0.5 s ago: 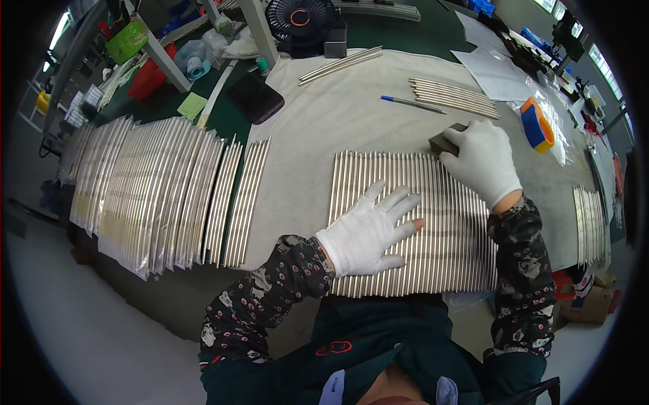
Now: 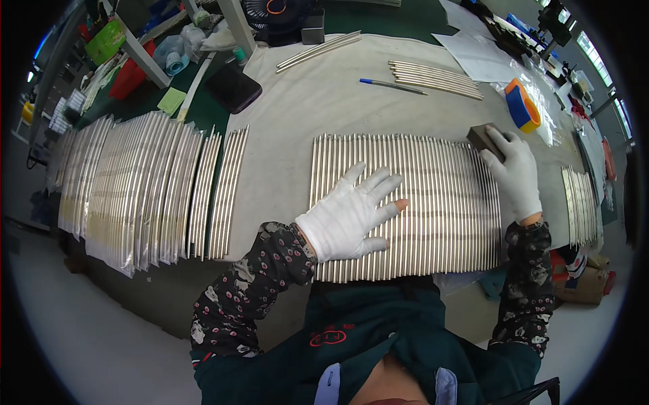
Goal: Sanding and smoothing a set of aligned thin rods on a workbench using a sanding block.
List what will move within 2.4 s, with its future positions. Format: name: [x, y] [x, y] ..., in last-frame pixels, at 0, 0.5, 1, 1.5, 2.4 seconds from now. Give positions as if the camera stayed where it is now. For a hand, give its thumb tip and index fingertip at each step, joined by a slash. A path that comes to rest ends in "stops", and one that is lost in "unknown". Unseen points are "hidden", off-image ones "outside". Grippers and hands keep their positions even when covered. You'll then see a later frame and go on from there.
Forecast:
dark gray sanding block: [485, 141] [520, 178] [517, 176] [516, 178] [522, 183]
left hand: [382, 247]/[401, 203] [321, 296]/[331, 212] [339, 288]/[342, 216] [374, 303]/[391, 241] [352, 295]/[366, 234]
right hand: [486, 155]/[491, 132] [515, 186]/[525, 166] [511, 184]/[523, 165] [510, 187]/[522, 167] [512, 195]/[532, 169]

